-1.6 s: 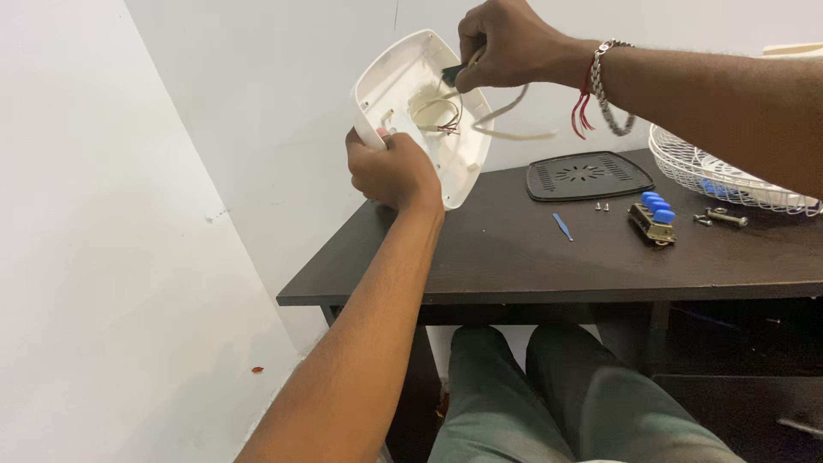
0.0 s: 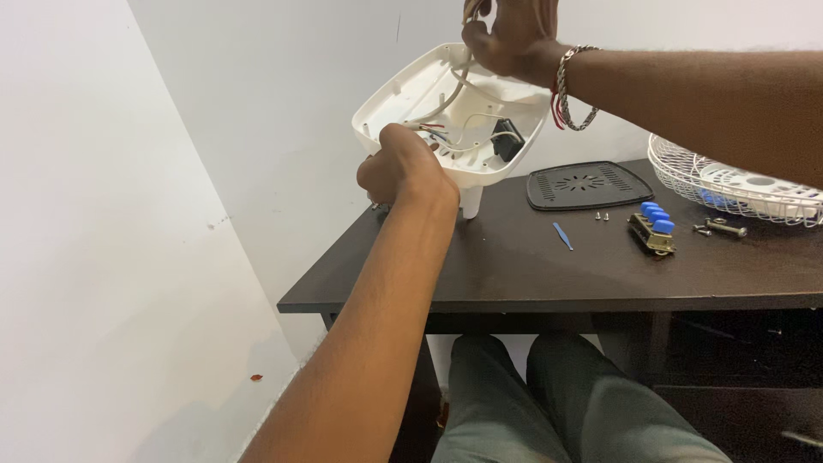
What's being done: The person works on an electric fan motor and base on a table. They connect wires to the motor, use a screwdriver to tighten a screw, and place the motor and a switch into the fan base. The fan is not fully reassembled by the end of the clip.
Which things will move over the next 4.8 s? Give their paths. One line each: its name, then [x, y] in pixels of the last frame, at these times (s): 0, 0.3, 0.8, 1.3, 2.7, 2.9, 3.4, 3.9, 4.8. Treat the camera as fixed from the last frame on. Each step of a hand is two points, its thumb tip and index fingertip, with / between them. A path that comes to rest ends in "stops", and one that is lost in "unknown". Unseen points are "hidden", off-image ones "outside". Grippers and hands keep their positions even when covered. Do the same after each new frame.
white plastic fan base: [450, 118] [449, 121] [456, 124] [474, 161] [491, 187] stops
white cable with black capacitor: [465, 118] [454, 116] [458, 127] [537, 194] [532, 224] [530, 221] [532, 216] [541, 211] [514, 219]
left hand: [403, 143]/[410, 135] [396, 143]/[405, 138] [398, 149]/[413, 142] [428, 190]/[424, 186] [439, 203]/[447, 193] [440, 207]/[448, 196] stops
right hand: [479, 18]/[473, 20] [468, 49]/[467, 34] [473, 111]/[461, 100] [485, 151]/[498, 135] [512, 209]/[512, 177] [500, 217]/[502, 186] [502, 238]/[520, 206] [545, 194]/[564, 198] [521, 174]/[547, 192]

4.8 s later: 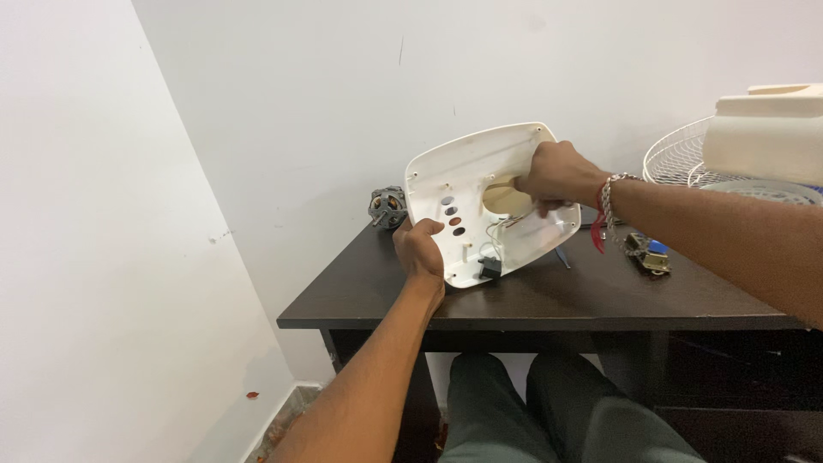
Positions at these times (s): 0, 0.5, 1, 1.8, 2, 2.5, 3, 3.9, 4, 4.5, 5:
white plastic fan base: [486, 205] [482, 201] [483, 201] [484, 200] [482, 200] [502, 199] [498, 202] [481, 191] [478, 193] [485, 197] [485, 198]
white cable with black capacitor: [508, 229] [516, 237] [503, 219] [492, 197] [497, 198] [473, 168] stops
switch block with blue buttons: [648, 253] [648, 253] [648, 253] [648, 253] [648, 253] [648, 253] [666, 249] [615, 167] [601, 174] [558, 200] [522, 219]
left hand: [438, 223]/[443, 213] [435, 222]/[441, 214] [436, 222]/[443, 212] [440, 221]/[446, 207] [439, 218]/[443, 209] [456, 210]/[430, 199] [494, 156]/[464, 144] [414, 166]/[423, 208] [410, 177]/[425, 218] [415, 205]/[434, 210] [416, 204]/[433, 215]
right hand: [514, 185]/[539, 203] [506, 223]/[516, 214] [513, 231]/[504, 214] [502, 208]/[494, 207] [507, 198]/[496, 187] [588, 190]/[597, 190] [632, 253]/[647, 230] [615, 159]/[594, 175] [601, 162]/[580, 181] [558, 182]/[558, 196] [518, 239]/[515, 217]

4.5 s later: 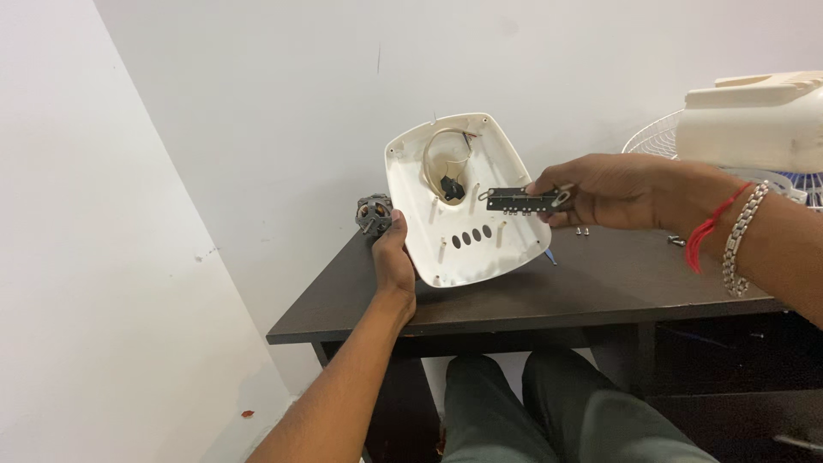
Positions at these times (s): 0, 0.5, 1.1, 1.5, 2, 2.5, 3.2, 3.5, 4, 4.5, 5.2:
switch block with blue buttons: [527, 201] [498, 221] [470, 243] stops
small silver screw: [579, 231] [579, 231] [579, 231] [579, 231] [579, 231] [579, 231] [579, 231] [580, 229] [583, 225] [596, 208] [515, 218]
left hand: [397, 211]/[418, 216] [398, 210]/[416, 220] [393, 213]/[418, 227] [393, 214]/[418, 229] [393, 214]/[419, 234] [391, 212]/[415, 225] [394, 212]/[416, 226] [394, 213]/[417, 227] [394, 212]/[419, 231] [394, 213]/[419, 231] [406, 221]/[403, 198]
right hand: [534, 183]/[535, 197] [498, 240]/[495, 219] [473, 259]/[469, 238] [474, 248]/[470, 232] [474, 247]/[473, 222] [563, 161]/[560, 150] [606, 217]/[597, 201] [582, 235]/[573, 227] [595, 216]/[587, 222] [598, 211]/[591, 194] [524, 225]/[520, 204]

